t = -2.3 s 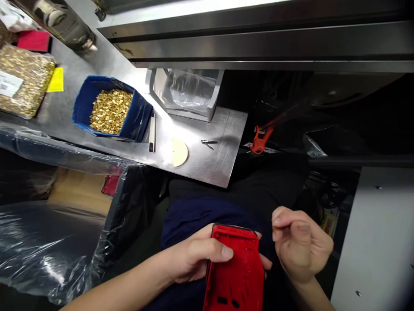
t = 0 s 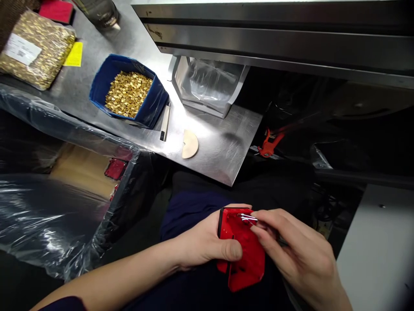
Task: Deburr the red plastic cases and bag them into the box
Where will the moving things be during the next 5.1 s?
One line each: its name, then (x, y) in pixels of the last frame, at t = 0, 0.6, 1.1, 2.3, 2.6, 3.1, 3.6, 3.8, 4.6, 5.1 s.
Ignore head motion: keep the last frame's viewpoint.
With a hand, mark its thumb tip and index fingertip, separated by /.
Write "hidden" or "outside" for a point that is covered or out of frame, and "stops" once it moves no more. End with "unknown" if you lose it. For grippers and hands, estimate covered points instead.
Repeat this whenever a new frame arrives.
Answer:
red plastic case with black trim: (242, 248) (242, 254) (239, 258) (237, 206) (237, 210) (246, 214) (246, 218) (237, 201) (239, 209) (244, 203)
small metal nail clippers: (250, 219) (240, 222) (269, 177) (229, 143) stops
left hand: (242, 253)/(253, 210) (241, 249)/(267, 240) (232, 253)/(257, 223) (238, 180)/(242, 190) (232, 174)/(241, 190) (250, 196)/(261, 195) (258, 215)/(264, 203) (239, 183)/(247, 184) (243, 179)/(252, 187) (247, 239)/(247, 173)
right hand: (258, 232)/(252, 222) (257, 237)/(244, 222) (271, 187)/(270, 179) (238, 233)/(236, 230) (239, 232)/(235, 233) (245, 216)/(238, 221) (258, 200)/(251, 223) (259, 200)/(237, 208) (240, 206)/(237, 209) (250, 190)/(242, 199)

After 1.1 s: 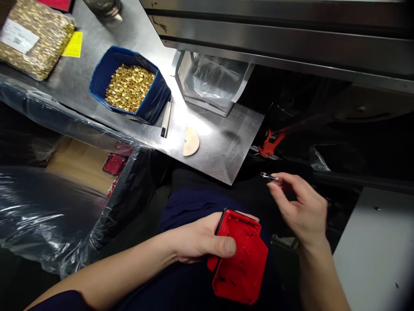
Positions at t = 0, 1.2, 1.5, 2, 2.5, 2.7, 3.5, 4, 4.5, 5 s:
red plastic case with black trim: (239, 257) (237, 205) (237, 209) (246, 213) (246, 217) (237, 200) (239, 207) (244, 202) (256, 201) (182, 198)
small metal nail clippers: (270, 177) (230, 142) stops
left hand: (233, 251)/(257, 222) (239, 179)/(242, 189) (233, 173)/(241, 190) (251, 195)/(261, 194) (258, 214)/(264, 202) (240, 182)/(247, 184) (244, 179)/(253, 187) (247, 237)/(248, 172) (230, 197)/(236, 172) (170, 175)/(189, 171)
right hand: (271, 187)/(271, 179) (237, 232)/(235, 229) (238, 230)/(235, 232) (245, 215)/(237, 220) (258, 200)/(250, 222) (259, 200)/(237, 207) (240, 205)/(236, 207) (251, 189)/(242, 198) (271, 190)/(257, 190) (198, 152)/(202, 148)

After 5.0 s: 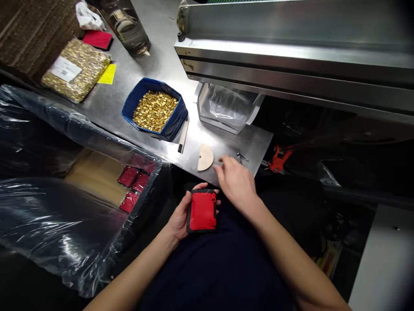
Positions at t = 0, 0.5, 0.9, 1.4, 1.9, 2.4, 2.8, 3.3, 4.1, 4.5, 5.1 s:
red plastic case with black trim: (202, 211) (204, 209) (215, 208) stops
beige half-round pad: (206, 157) (227, 186) (219, 203) (223, 213) (218, 207) (226, 205) (223, 208) (224, 210) (225, 209) (223, 203) (223, 209)
left hand: (192, 189)/(207, 185) (194, 185)/(210, 188) (210, 183)/(220, 189) stops
right hand: (216, 166)/(218, 163) (224, 188)/(222, 181) (224, 210)/(226, 209) (225, 214)/(225, 211) (224, 212)/(227, 211) (227, 209)/(229, 209) (228, 210)/(229, 211) (226, 212)/(227, 212) (229, 209)/(228, 210) (228, 208)/(227, 207) (229, 212)/(226, 210)

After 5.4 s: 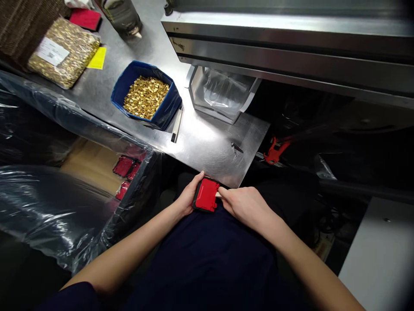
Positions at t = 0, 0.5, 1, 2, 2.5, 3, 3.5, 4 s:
red plastic case with black trim: (206, 195) (206, 198) (203, 204) (209, 215) (213, 211) (218, 231) (235, 218) (218, 192)
beige half-round pad: (219, 194) (208, 198) (208, 150) (203, 146) stops
orange air blow gun: (276, 151) (276, 151) (276, 151) (256, 213) (247, 228) (251, 222) (256, 213) (277, 158)
left hand: (204, 172)/(212, 181) (202, 172)/(211, 180) (198, 174)/(210, 181) (197, 187)/(205, 183) (206, 195)/(206, 176) (197, 218)/(207, 171) (215, 221)/(236, 178) (204, 170)/(216, 167)
right hand: (223, 196)/(225, 197) (210, 202)/(213, 202) (216, 151)/(221, 140) (262, 214)/(258, 209) (247, 229)/(256, 227) unknown

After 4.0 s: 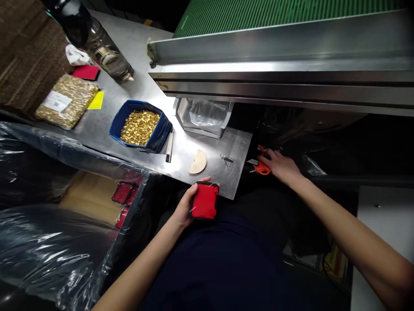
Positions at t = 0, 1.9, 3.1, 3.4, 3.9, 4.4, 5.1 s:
red plastic case with black trim: (205, 201) (219, 178) (212, 176) stops
orange air blow gun: (263, 164) (260, 151) stops
small clear plastic bag: hidden hidden (207, 118) (210, 121) (253, 166) (245, 181) (223, 193)
left hand: (198, 184)/(209, 180) (211, 159)/(215, 159) (208, 109)/(205, 111) (207, 121)/(208, 132) (242, 166)/(240, 169) (243, 173)/(232, 175) (218, 192)/(212, 192)
right hand: (269, 163)/(259, 158) (220, 197)/(224, 205) (229, 201)/(230, 204) (245, 182)/(242, 187) (232, 170)/(235, 172) (246, 176)/(251, 186) (228, 183)/(232, 186)

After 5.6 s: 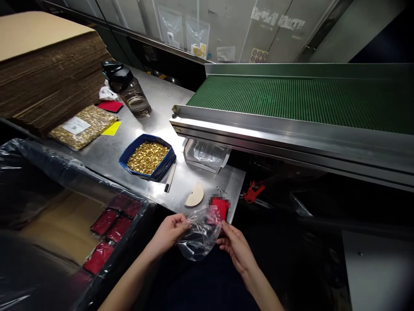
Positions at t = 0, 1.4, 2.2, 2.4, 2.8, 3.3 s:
red plastic case with black trim: (218, 213) (234, 248) (232, 241) (226, 238) stops
small clear plastic bag: (199, 234) (222, 229) (228, 230) (226, 232) stops
left hand: (194, 221)/(183, 230) (215, 227)/(209, 234) (222, 230)/(222, 236) (217, 226)/(216, 230) (215, 234)/(212, 238) (213, 237)/(211, 249)
right hand: (222, 223)/(216, 226) (235, 259)/(237, 262) (227, 238)/(229, 244) (236, 230)/(237, 235) (231, 237)/(236, 248) (234, 233)/(235, 242)

